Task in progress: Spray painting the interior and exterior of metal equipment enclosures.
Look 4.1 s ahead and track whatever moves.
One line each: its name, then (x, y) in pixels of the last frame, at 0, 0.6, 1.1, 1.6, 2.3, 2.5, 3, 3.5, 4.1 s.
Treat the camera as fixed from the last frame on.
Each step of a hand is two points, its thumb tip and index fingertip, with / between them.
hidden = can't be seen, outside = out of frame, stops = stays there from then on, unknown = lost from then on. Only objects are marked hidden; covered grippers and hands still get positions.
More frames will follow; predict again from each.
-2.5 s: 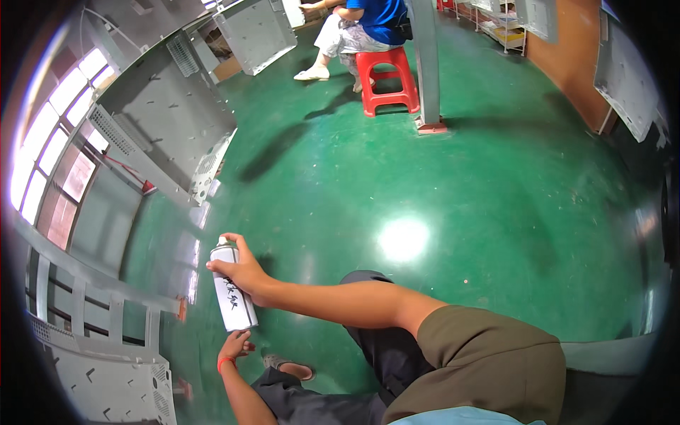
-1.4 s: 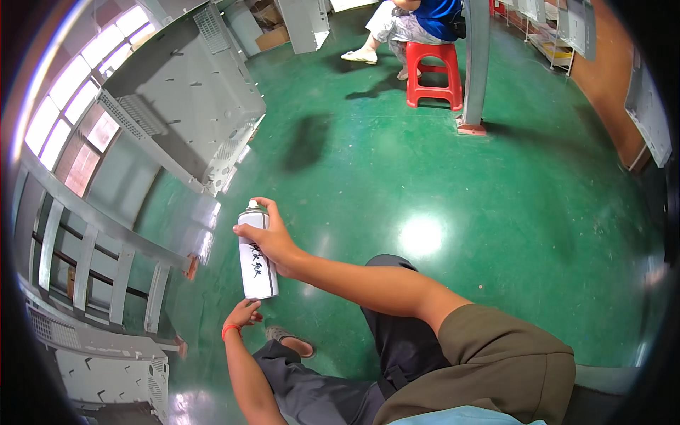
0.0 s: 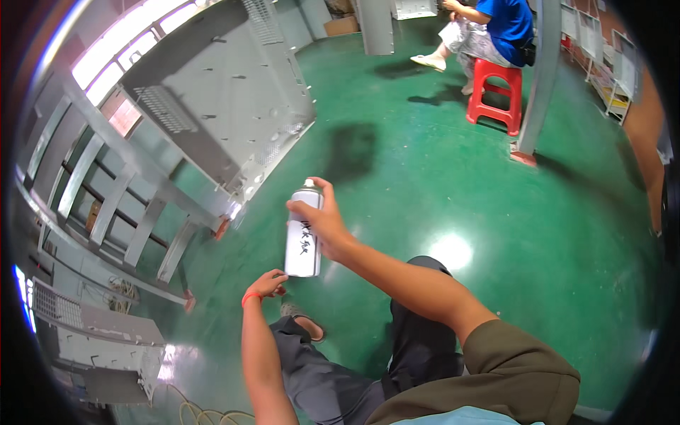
white spray paint can with black writing: (304, 229) (297, 176) (243, 94) (255, 92) (199, 148) (196, 148) (333, 147) (351, 144) (359, 139)
left hand: (287, 277)/(285, 278) (289, 268)/(288, 269) (287, 261)/(286, 263) (297, 247)/(295, 250) (305, 237)/(302, 241) (306, 235)/(303, 239) (313, 227)/(309, 232) (307, 221)/(305, 226) (318, 215)/(314, 219)
right hand: (290, 203)/(309, 180) (273, 167)/(288, 126) (226, 83)/(249, 50) (238, 81)/(267, 50) (176, 144)/(188, 97) (174, 147)/(184, 96) (318, 138)/(322, 110) (345, 121)/(353, 113) (351, 116)/(357, 111)

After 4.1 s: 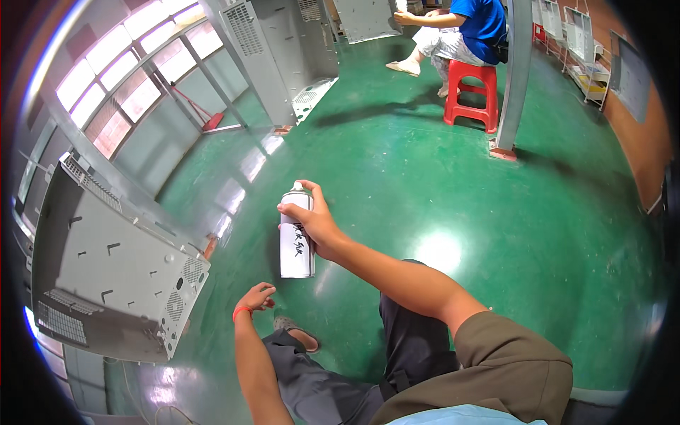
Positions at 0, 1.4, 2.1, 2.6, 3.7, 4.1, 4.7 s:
white spray paint can with black writing: (296, 233) (330, 195) (337, 173) (339, 169) (345, 158) (318, 66) (311, 52)
left hand: (273, 289)/(273, 289) (294, 263)/(291, 265) (301, 245)/(297, 249) (303, 241)/(299, 244) (309, 233)/(305, 237) (312, 220)/(308, 225) (315, 211)/(310, 217)
right hand: (281, 207)/(297, 185) (318, 168)/(328, 153) (327, 149)/(335, 140) (328, 146)/(336, 136) (333, 140)/(338, 126) (303, 57)/(319, 34) (302, 39)/(320, 21)

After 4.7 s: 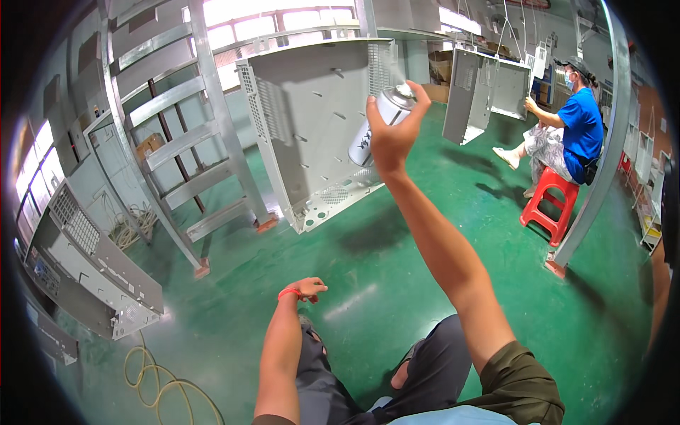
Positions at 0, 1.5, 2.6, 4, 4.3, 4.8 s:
white spray paint can with black writing: (379, 125) (373, 180) (440, 210) (449, 211) stops
left hand: (327, 289)/(322, 289) (351, 273)/(345, 276) (337, 253)/(335, 251) (354, 260)/(360, 261) (355, 259)/(361, 259) (363, 260)/(369, 261)
right hand: (373, 102)/(408, 83) (353, 171)/(377, 130) (443, 183)/(451, 180) (452, 187)/(457, 183) (452, 187)/(457, 182) (452, 185)/(457, 177)

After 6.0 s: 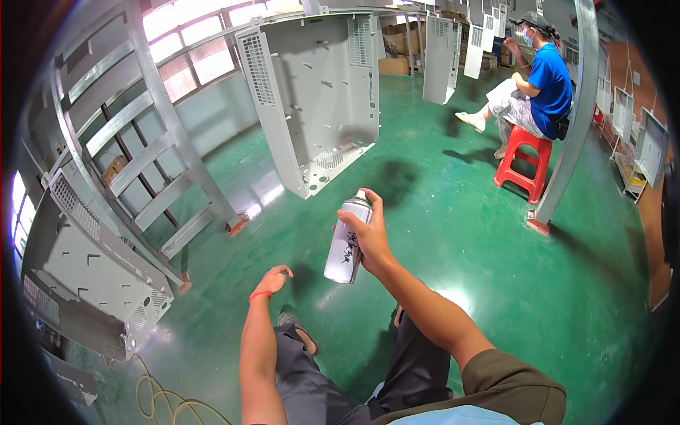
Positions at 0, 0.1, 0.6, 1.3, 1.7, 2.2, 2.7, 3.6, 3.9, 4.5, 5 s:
white spray paint can with black writing: (348, 239) (349, 239) (360, 165) (327, 81) (337, 84) (251, 147) (231, 139) (377, 215) (374, 207) (391, 195) (399, 188)
left hand: (280, 280)/(289, 276) (281, 280)/(290, 276) (284, 275)/(294, 270) (291, 275)/(295, 269) (300, 261)/(297, 262) (299, 261)/(296, 265) (302, 258)/(298, 257) (313, 256)/(315, 252) (306, 249)/(310, 245) (320, 233)/(328, 230) (333, 221)/(339, 221)
right hand: (341, 214)/(361, 193) (341, 214)/(362, 192) (345, 149)/(366, 121) (317, 86)/(321, 54) (320, 80)/(334, 51) (226, 140)/(247, 90) (204, 132)/(225, 81) (356, 199)/(362, 174) (365, 185)/(371, 164) (379, 175)/(385, 157) (386, 170)/(390, 152)

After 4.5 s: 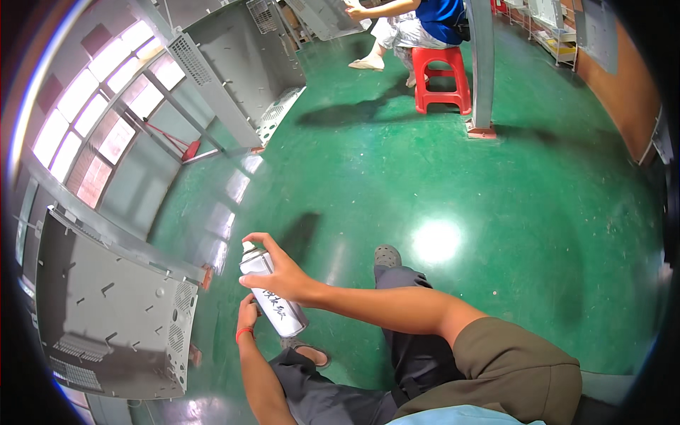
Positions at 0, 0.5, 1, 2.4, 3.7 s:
white spray paint can with black writing: (273, 291) (280, 274) (290, 254) (299, 204) (322, 166)
left hand: (255, 304)/(262, 294) (259, 289)/(266, 283) (263, 279)/(270, 270) (270, 250)/(272, 245) (281, 228)/(284, 220)
right hand: (244, 280)/(245, 240) (251, 264)/(251, 226) (262, 245)/(262, 209) (276, 193)/(274, 167) (303, 156)/(298, 135)

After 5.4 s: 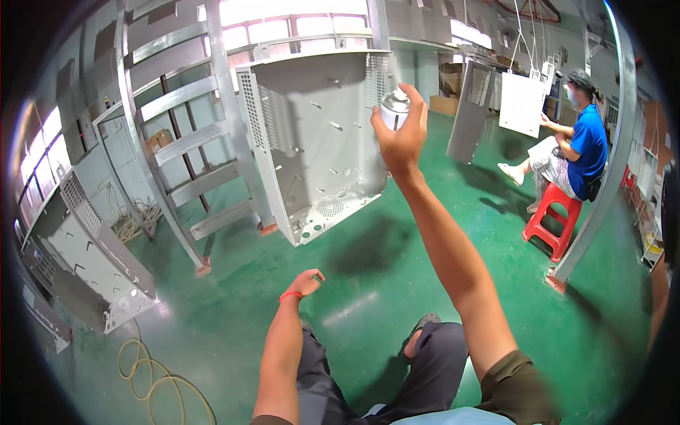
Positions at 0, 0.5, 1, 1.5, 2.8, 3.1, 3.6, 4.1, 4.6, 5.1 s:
white spray paint can with black writing: (392, 120) (400, 132) (330, 148) (335, 137) (443, 215) (465, 199) (461, 195) (468, 188) (474, 187) (484, 184)
left hand: (316, 284)/(323, 279) (333, 278)/(335, 274) (340, 269)/(340, 264) (354, 257)/(353, 251) (360, 248)/(367, 245) (371, 245)/(376, 244) (378, 238)/(383, 236) (385, 229)/(390, 229) (391, 226)/(396, 227) (400, 225)/(405, 225)
right hand: (375, 111)/(400, 86) (384, 118)/(408, 95) (305, 139)/(334, 92) (310, 131)/(330, 85) (452, 191)/(451, 196) (480, 182)/(466, 185) (473, 174)/(463, 181) (477, 167)/(468, 174) (483, 164)/(475, 171) (489, 164)/(482, 164)

